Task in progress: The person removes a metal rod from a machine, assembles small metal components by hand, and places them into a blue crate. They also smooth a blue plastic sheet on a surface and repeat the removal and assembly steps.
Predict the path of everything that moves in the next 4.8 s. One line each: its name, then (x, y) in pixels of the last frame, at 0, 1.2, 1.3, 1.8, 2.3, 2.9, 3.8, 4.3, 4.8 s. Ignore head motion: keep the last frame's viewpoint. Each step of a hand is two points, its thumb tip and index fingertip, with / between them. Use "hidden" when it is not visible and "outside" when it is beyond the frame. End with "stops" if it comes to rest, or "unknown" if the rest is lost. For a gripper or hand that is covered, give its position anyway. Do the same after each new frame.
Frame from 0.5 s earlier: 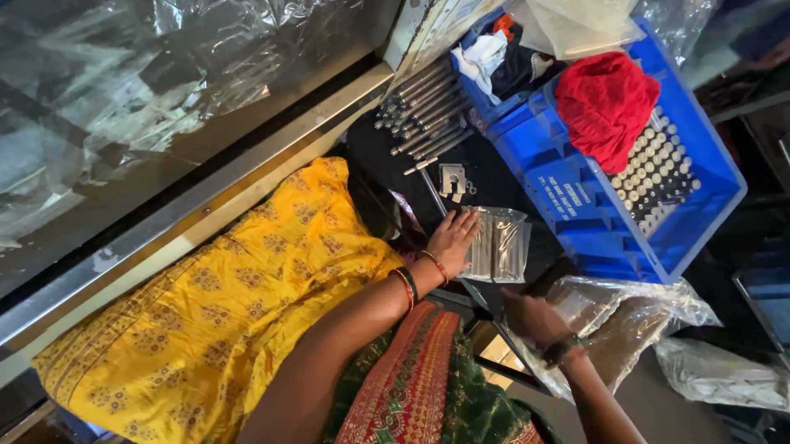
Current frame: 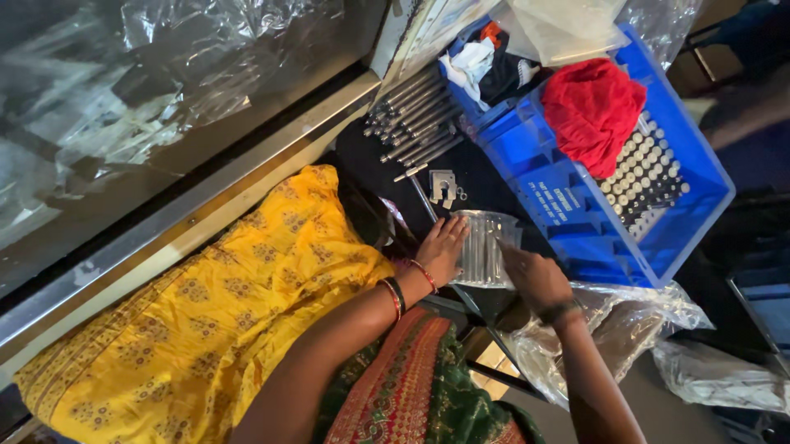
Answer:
small squeeze bottle with nozzle: hidden hidden hidden hidden (518, 299) (480, 336) (500, 203) stops
left hand: (461, 269)/(467, 225) (457, 267)/(472, 228) (469, 255)/(497, 231) (472, 265)/(491, 248) (479, 271)/(488, 270) (487, 277)/(485, 272) (470, 246)/(475, 241) (455, 239)/(453, 237) (455, 238)/(455, 236)
right hand: (509, 264)/(505, 245) (509, 305)/(502, 273) (501, 283)/(495, 263) (513, 313)/(503, 297) (518, 299)/(516, 277) (483, 323)/(475, 324) (488, 242)/(501, 219) (505, 231)/(506, 224) (500, 236)/(505, 225)

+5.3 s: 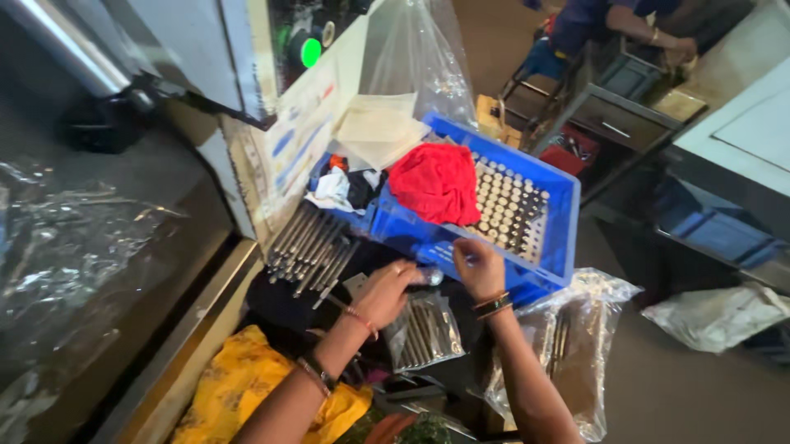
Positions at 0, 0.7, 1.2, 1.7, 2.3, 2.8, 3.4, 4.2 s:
left hand: (402, 292)/(416, 269) (463, 252)/(458, 222) (457, 252)/(457, 226) (453, 250)/(456, 226) stops
right hand: (456, 251)/(457, 243) (481, 214)/(493, 200) (475, 218)/(482, 211) (473, 215)/(480, 208) (472, 217)/(475, 214) stops

